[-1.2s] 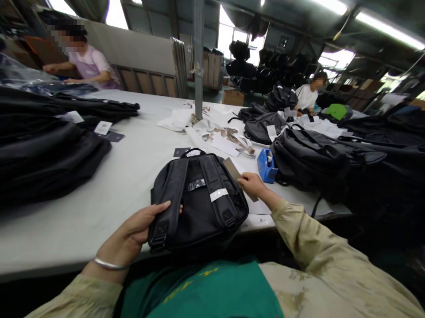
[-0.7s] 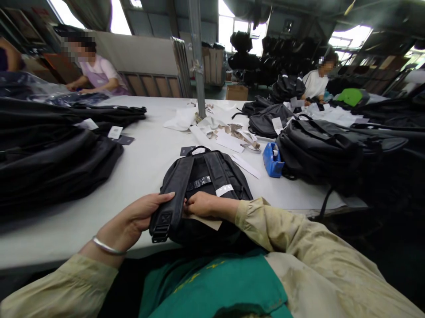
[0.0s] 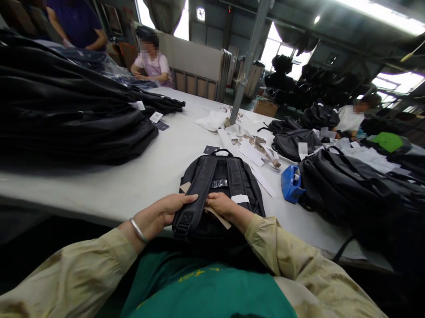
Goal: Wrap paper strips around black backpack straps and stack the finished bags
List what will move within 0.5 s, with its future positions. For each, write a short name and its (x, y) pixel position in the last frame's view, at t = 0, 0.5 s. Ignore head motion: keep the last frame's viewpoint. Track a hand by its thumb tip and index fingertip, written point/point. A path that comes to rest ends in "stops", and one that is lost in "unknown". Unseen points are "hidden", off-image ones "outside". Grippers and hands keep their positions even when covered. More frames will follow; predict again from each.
white and brown paper strip: (210, 210) (206, 200)
right hand: (199, 201)/(201, 205) (214, 201)/(212, 202)

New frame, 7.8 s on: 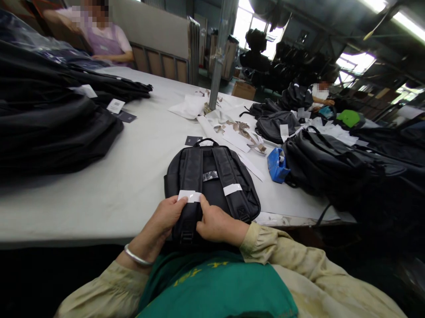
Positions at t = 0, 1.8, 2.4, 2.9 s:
right hand: (200, 226)/(202, 194) (198, 194)/(200, 201) (189, 193)/(197, 202) (257, 184)/(256, 181)

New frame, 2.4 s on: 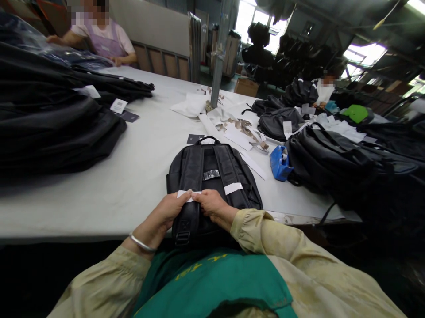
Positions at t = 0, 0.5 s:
left hand: (197, 192)/(194, 197) (188, 215)/(187, 214)
right hand: (190, 191)/(198, 200) (259, 182)/(258, 179)

